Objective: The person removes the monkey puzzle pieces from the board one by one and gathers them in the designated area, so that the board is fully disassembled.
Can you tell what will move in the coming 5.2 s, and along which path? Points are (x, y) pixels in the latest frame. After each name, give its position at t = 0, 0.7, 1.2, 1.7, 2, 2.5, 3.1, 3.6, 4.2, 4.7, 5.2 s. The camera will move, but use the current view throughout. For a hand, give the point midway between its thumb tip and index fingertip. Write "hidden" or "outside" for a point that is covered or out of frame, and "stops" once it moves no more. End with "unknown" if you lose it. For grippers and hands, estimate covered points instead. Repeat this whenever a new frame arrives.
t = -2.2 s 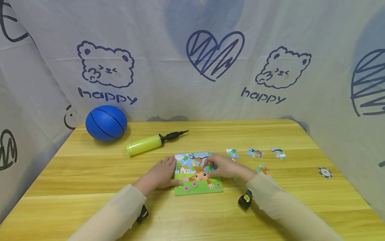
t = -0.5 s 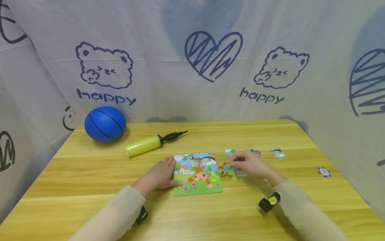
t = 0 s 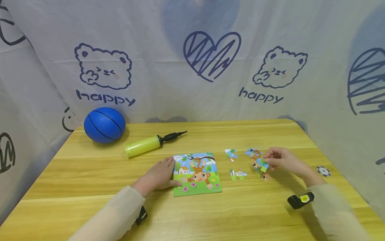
puzzle piece with monkey ear and blue sky: (260, 165) (290, 172) stops
right hand: (260, 158) (282, 162) (281, 163) (274, 159) (255, 154) (218, 158) (187, 171) (182, 179) (183, 179) (182, 178) (184, 172)

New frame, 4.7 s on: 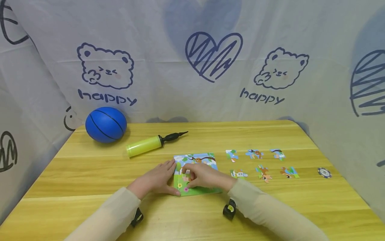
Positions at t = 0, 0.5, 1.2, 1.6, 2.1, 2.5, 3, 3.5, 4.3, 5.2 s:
green corner puzzle piece with yellow and pink flowers: (182, 186) (183, 183) (225, 186) (245, 200) (249, 205) stops
green edge puzzle piece with pink flower and monkey chin: (199, 191) (199, 191) (199, 191) (199, 191) (199, 191) (199, 191) (199, 191) (199, 191) (198, 186) (198, 183)
right hand: (183, 178) (185, 172) (224, 174) (240, 186) (242, 191) (242, 192) (236, 188) (209, 180) (200, 179) (201, 175)

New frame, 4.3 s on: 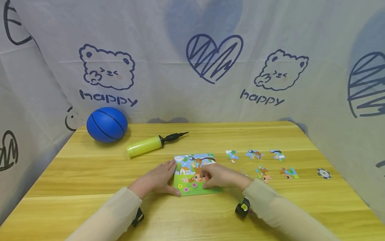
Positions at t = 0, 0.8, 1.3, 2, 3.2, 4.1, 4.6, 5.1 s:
green edge puzzle piece with pink flower and monkey chin: (199, 187) (198, 183) (206, 182) (255, 189) (278, 204) hidden hidden hidden
right hand: (200, 180) (201, 175) (209, 173) (254, 180) (274, 191) (230, 174) (212, 174) (209, 174)

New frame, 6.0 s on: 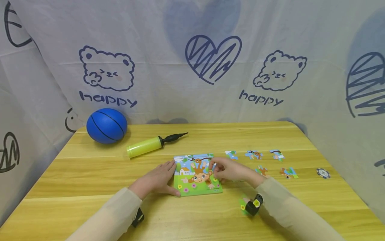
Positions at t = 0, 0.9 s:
green corner puzzle piece with monkey hand and yellow flower: (213, 182) (254, 176)
right hand: (210, 170) (247, 165)

